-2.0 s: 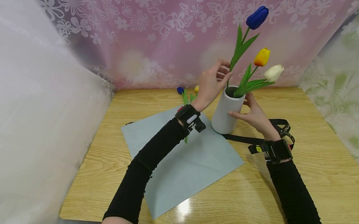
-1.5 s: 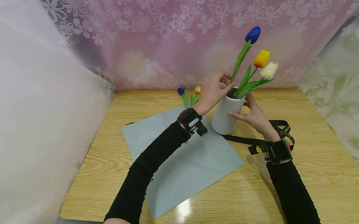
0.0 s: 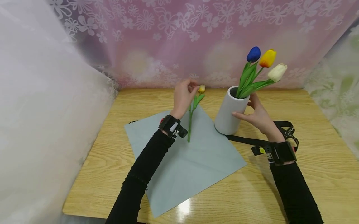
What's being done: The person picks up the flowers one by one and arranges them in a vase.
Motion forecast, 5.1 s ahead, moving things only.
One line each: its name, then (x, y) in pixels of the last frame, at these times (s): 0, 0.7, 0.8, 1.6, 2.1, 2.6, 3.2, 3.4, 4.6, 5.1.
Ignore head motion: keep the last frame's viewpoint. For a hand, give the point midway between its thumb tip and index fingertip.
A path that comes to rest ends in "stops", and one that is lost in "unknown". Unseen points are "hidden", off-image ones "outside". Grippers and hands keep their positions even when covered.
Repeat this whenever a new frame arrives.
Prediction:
blue tulip: hidden (189, 101) (189, 101) (186, 103) (184, 104) (185, 99) (193, 94) (194, 90) (210, 36) (225, 25)
left hand: (201, 86) (191, 109) (192, 110) (189, 113) (188, 113) (189, 106) (196, 101) (198, 98) (215, 54) (230, 42)

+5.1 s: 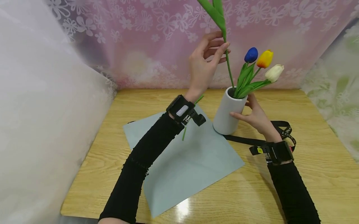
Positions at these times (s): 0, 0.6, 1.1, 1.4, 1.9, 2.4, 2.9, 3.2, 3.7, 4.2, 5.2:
blue tulip: (223, 26) (231, 48) (232, 65) (234, 77) stops
pale yellow tulip: (198, 101) (198, 101) (198, 101) (198, 101) (198, 101) (198, 101) (192, 107) (193, 106) (193, 106) (193, 109) (193, 105)
left hand: (227, 43) (235, 68) (234, 83) (235, 89) (220, 82) (197, 91) (193, 107) (192, 112) (191, 113) (193, 112) (195, 109)

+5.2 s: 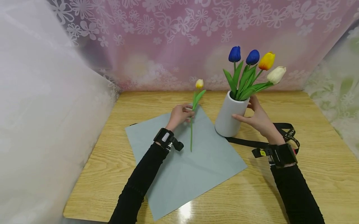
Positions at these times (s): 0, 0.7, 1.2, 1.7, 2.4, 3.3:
pale yellow tulip: (194, 108) (200, 93) (205, 65) (222, 39) (242, 49) (247, 73)
left hand: (196, 111) (202, 99) (206, 77) (222, 51) (239, 62) (237, 89)

